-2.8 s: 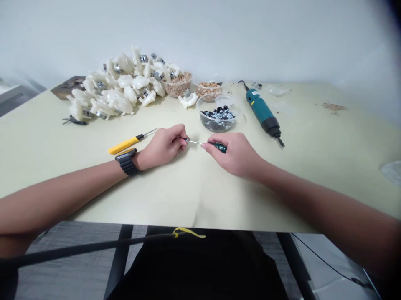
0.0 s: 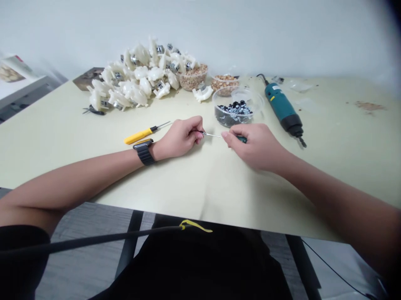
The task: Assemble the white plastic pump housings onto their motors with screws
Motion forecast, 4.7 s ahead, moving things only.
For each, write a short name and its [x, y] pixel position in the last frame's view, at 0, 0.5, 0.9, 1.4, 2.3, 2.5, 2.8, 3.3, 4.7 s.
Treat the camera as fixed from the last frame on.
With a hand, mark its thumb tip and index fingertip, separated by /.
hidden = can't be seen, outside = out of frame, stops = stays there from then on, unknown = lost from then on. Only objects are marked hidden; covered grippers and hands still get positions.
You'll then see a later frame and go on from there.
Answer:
left hand: [197, 135]/[198, 136] [202, 134]/[198, 133] stops
right hand: [222, 135]/[236, 146] [220, 136]/[233, 138] [222, 138]/[233, 138] [222, 136]/[235, 139] [222, 138]/[232, 136] [224, 132]/[237, 141] [223, 134]/[233, 137] [223, 132]/[231, 139] [226, 138]/[231, 135]

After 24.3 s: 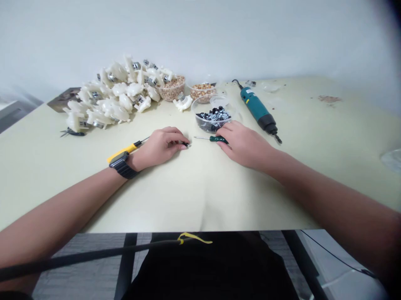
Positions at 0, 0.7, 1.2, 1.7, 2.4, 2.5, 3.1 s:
small black and metal component: [187, 144] [192, 148] [195, 152] [197, 152] [197, 148] [198, 148] [197, 143]
left hand: [188, 146]/[191, 144] [198, 154]/[195, 148] [203, 161]/[195, 151] [203, 156]/[201, 153] [202, 152]/[201, 149] [202, 152]/[200, 150] [202, 150]/[196, 148]
right hand: [219, 141]/[217, 140] [206, 143]/[212, 147] [198, 154]/[202, 152] [200, 152]/[203, 151] [199, 150]/[205, 149] [198, 150]/[204, 149] [200, 142]/[206, 149]

